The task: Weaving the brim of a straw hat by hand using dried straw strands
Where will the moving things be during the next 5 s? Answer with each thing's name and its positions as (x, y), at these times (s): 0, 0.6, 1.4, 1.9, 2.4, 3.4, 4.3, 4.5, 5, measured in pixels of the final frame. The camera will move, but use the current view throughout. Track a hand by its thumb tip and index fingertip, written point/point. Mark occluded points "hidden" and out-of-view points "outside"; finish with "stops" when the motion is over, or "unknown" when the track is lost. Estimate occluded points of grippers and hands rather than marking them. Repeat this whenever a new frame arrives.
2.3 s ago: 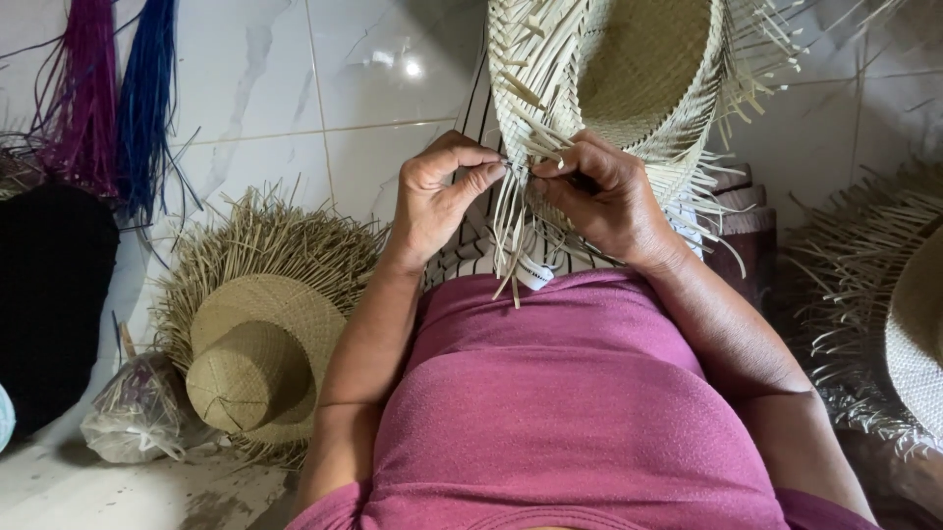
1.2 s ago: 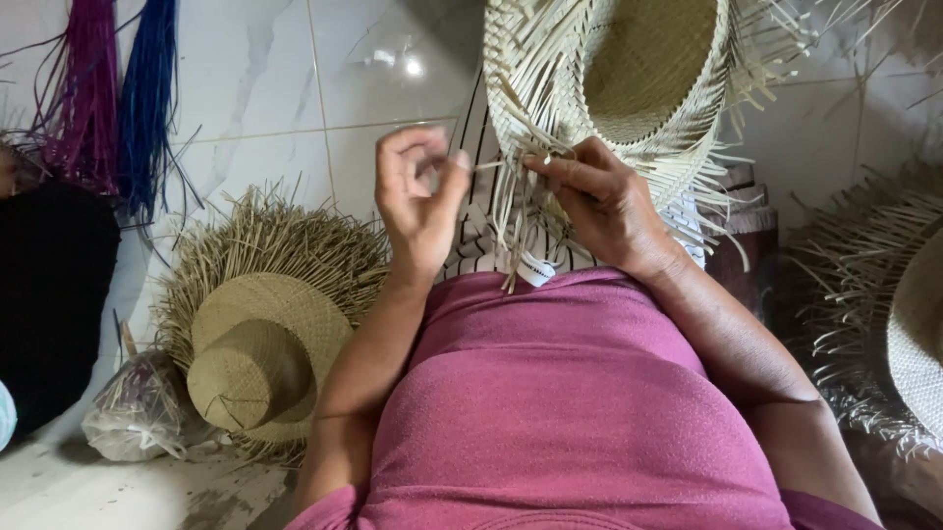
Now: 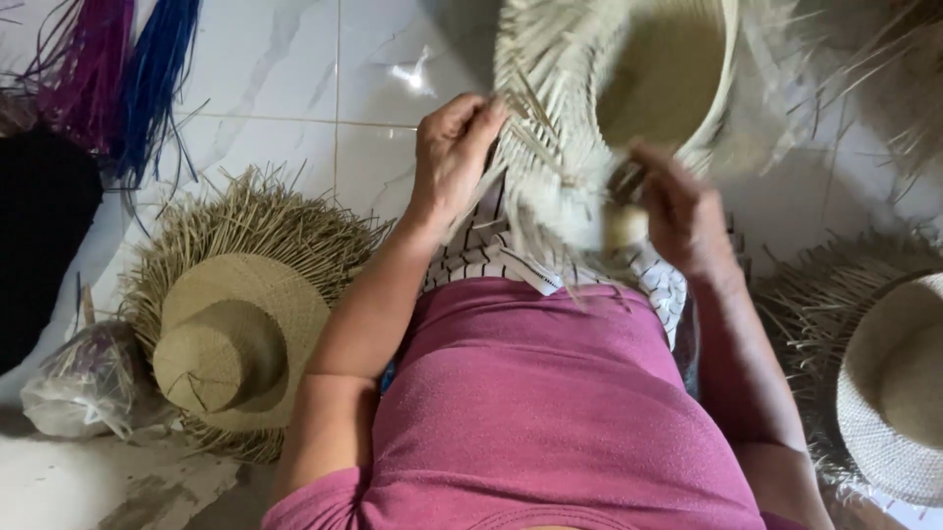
unfinished pale straw hat with loose strands: (634, 103) (638, 95) (646, 97) (637, 87) (628, 78) (644, 73) (640, 67) (638, 71) (630, 72)
left hand: (501, 109)/(511, 127) (513, 166)/(529, 141) (526, 149)/(533, 131) (525, 160)/(549, 144) (521, 170)/(542, 156) (546, 162)/(556, 162) (539, 157)/(543, 148) stops
right hand: (646, 184)/(633, 148) (659, 191)/(655, 157) (558, 188)/(546, 167) (569, 187)/(555, 171) (587, 180)/(577, 175) (580, 174)/(578, 168) stops

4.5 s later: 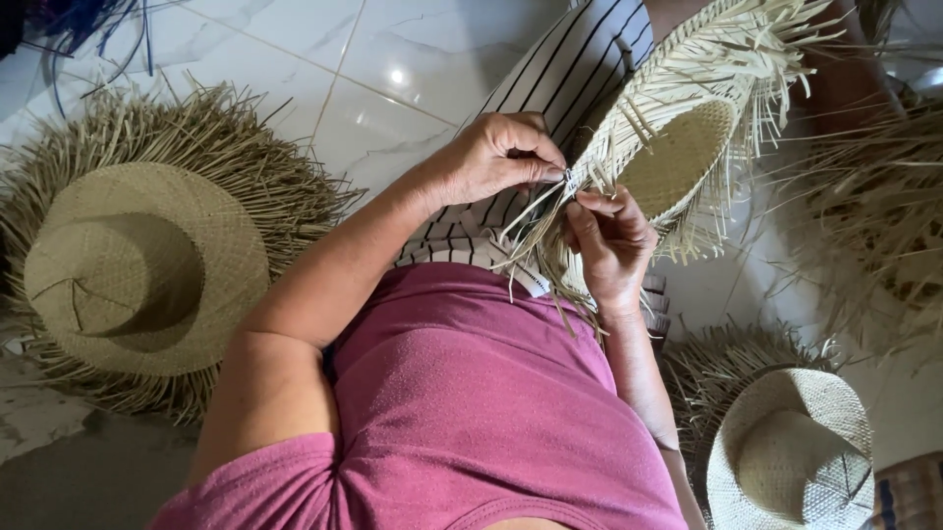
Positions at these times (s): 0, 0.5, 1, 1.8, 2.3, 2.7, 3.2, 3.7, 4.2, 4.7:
unfinished pale straw hat with loose strands: (670, 140) (664, 138) (668, 140) (666, 143) (663, 149) (660, 152) (653, 150) (661, 151) stops
left hand: (555, 175)/(561, 167) (555, 179)/(555, 167) (555, 184)/(547, 174) (564, 175)/(561, 177) (551, 163)/(548, 173) (546, 161)/(542, 176) (536, 178)/(545, 170) (539, 177)/(548, 164) (548, 181)/(553, 169) (538, 187)/(558, 180)
right hand: (577, 207)/(580, 199) (574, 206)/(579, 201) (564, 212)/(571, 199) (565, 204)/(569, 186) (571, 243)/(556, 212) (567, 242)/(552, 208) (594, 239)/(597, 211) (557, 221)/(553, 201) (560, 219)/(559, 202) (563, 217)/(561, 205)

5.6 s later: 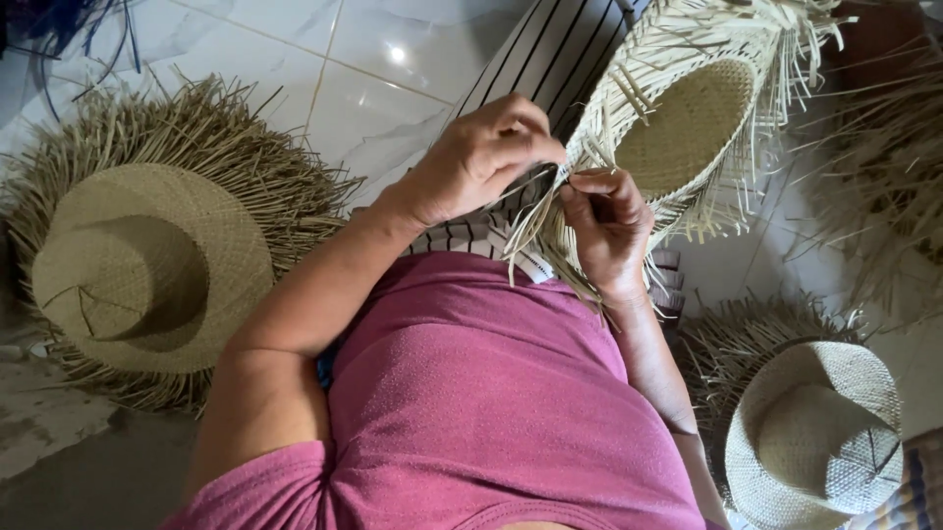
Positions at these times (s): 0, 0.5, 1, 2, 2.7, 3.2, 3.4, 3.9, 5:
unfinished pale straw hat with loose strands: (673, 121) (679, 119) (676, 121) (667, 120) (675, 121) (674, 122) (670, 128) (633, 133) (671, 124)
left hand: (537, 153)/(553, 159) (554, 178)/(567, 182) (545, 173)/(546, 163) (549, 168)/(536, 146) (550, 173)/(529, 192) (558, 158)/(556, 165) (548, 154)/(538, 165) (509, 134)/(507, 136) (503, 151)/(523, 136)
right hand: (564, 195)/(575, 190) (564, 185)/(570, 184) (563, 189)/(569, 186) (554, 196)/(558, 180) (558, 179)/(559, 168) (552, 180)/(555, 167) (567, 198)/(557, 171) (546, 224)/(533, 195) (585, 212)/(590, 165)

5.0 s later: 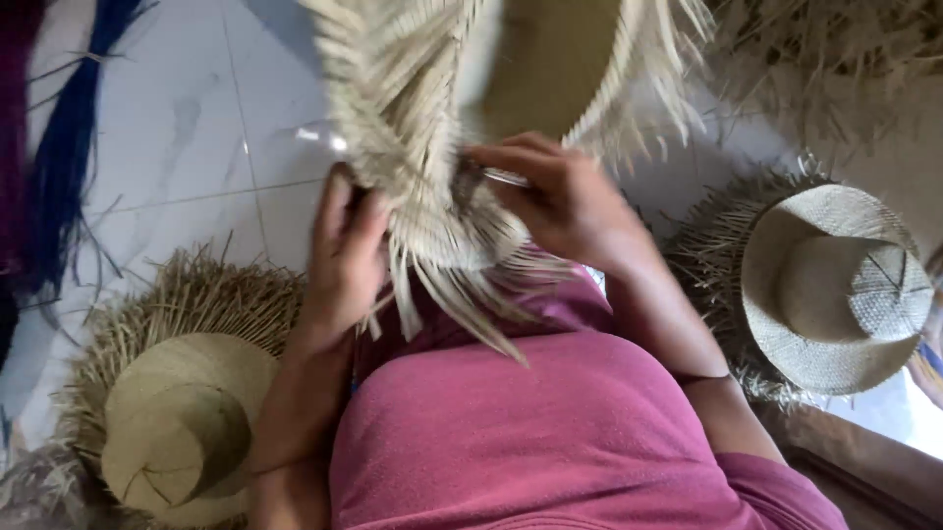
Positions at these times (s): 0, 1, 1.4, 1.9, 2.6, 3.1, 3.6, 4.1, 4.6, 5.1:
unfinished pale straw hat with loose strands: (501, 81) (452, 102) (471, 103) (471, 111) (447, 122) (460, 121) (461, 119) (455, 117) (455, 114) (462, 108)
small metal weaving tool: (501, 175) (450, 166) (471, 163) (473, 160) (467, 192) hidden hidden hidden hidden hidden
left hand: (376, 198)/(390, 174) (397, 204)/(335, 128) (350, 139)/(306, 98) (376, 154)/(370, 137) (389, 190)/(393, 175) (381, 193)/(385, 176) (392, 191)/(389, 180) (392, 194)/(397, 183) (390, 213)/(406, 199) (366, 183)/(388, 168)
right hand: (494, 193)/(467, 156) (444, 176)/(437, 168) (461, 167)/(460, 157) (458, 174)/(456, 145) (492, 204)/(462, 188) (441, 216)/(418, 199) (442, 216)/(426, 209) (448, 212)/(429, 205) (445, 213)/(432, 210) (445, 209)/(441, 203)

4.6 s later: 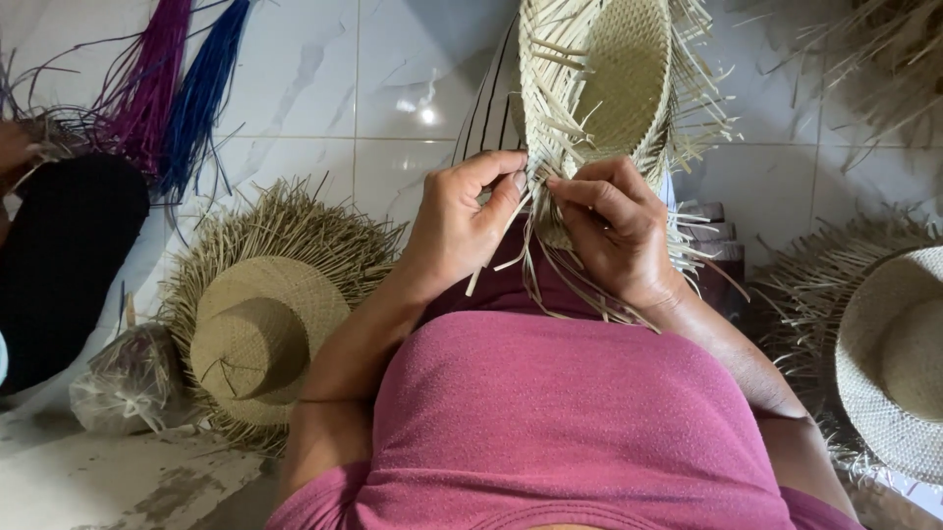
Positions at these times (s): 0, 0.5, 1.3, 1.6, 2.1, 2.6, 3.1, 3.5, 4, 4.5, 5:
unfinished pale straw hat with loose strands: (607, 91) (614, 87) (611, 90) (621, 93) (618, 95) (616, 98) (615, 97) (616, 98) (631, 103) stops
left hand: (514, 178)/(534, 167) (494, 146)/(523, 134) (515, 184)/(533, 183) (453, 305)/(466, 300) (521, 206)/(526, 200) (512, 163)/(515, 158) (514, 164)/(514, 160) (528, 168)/(516, 166) (513, 147)/(519, 170) (535, 152)/(531, 163) (530, 158)/(524, 151)
right hand: (564, 192)/(553, 185) (565, 187)/(564, 181) (557, 191)/(553, 182) (561, 187)/(557, 181) (557, 185)/(555, 174) (551, 186)/(552, 176) (550, 188)/(553, 178) (549, 186)/(548, 176) (560, 173)/(549, 154) (573, 200)/(541, 165) (609, 180)/(598, 169)

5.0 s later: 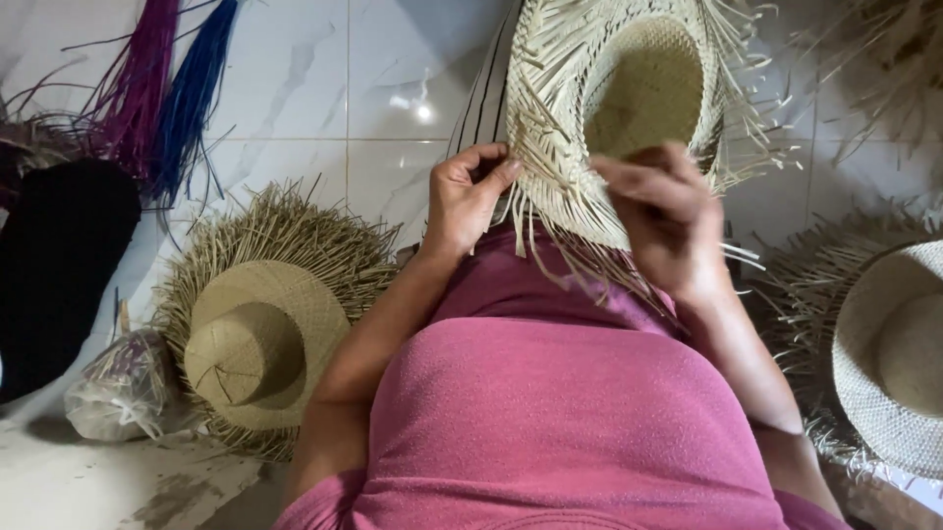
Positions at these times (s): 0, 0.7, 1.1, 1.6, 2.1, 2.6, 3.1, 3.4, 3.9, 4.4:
left hand: (525, 161)/(519, 154) (530, 160)/(522, 144) (530, 159)/(526, 151) (515, 172)/(523, 154) (521, 177)/(533, 156) (513, 171)/(527, 169) (517, 199)/(526, 195) (519, 176)/(521, 168) (527, 169)/(521, 160) (529, 171)/(515, 151)
right hand: (603, 185)/(592, 173) (568, 197)/(550, 180) (571, 196)/(548, 179) (563, 192)/(548, 178) (552, 190)/(547, 180) (552, 187)/(551, 177) (553, 187)/(552, 177) (553, 185)/(552, 176) (550, 189)/(548, 179) (554, 190)/(542, 178)

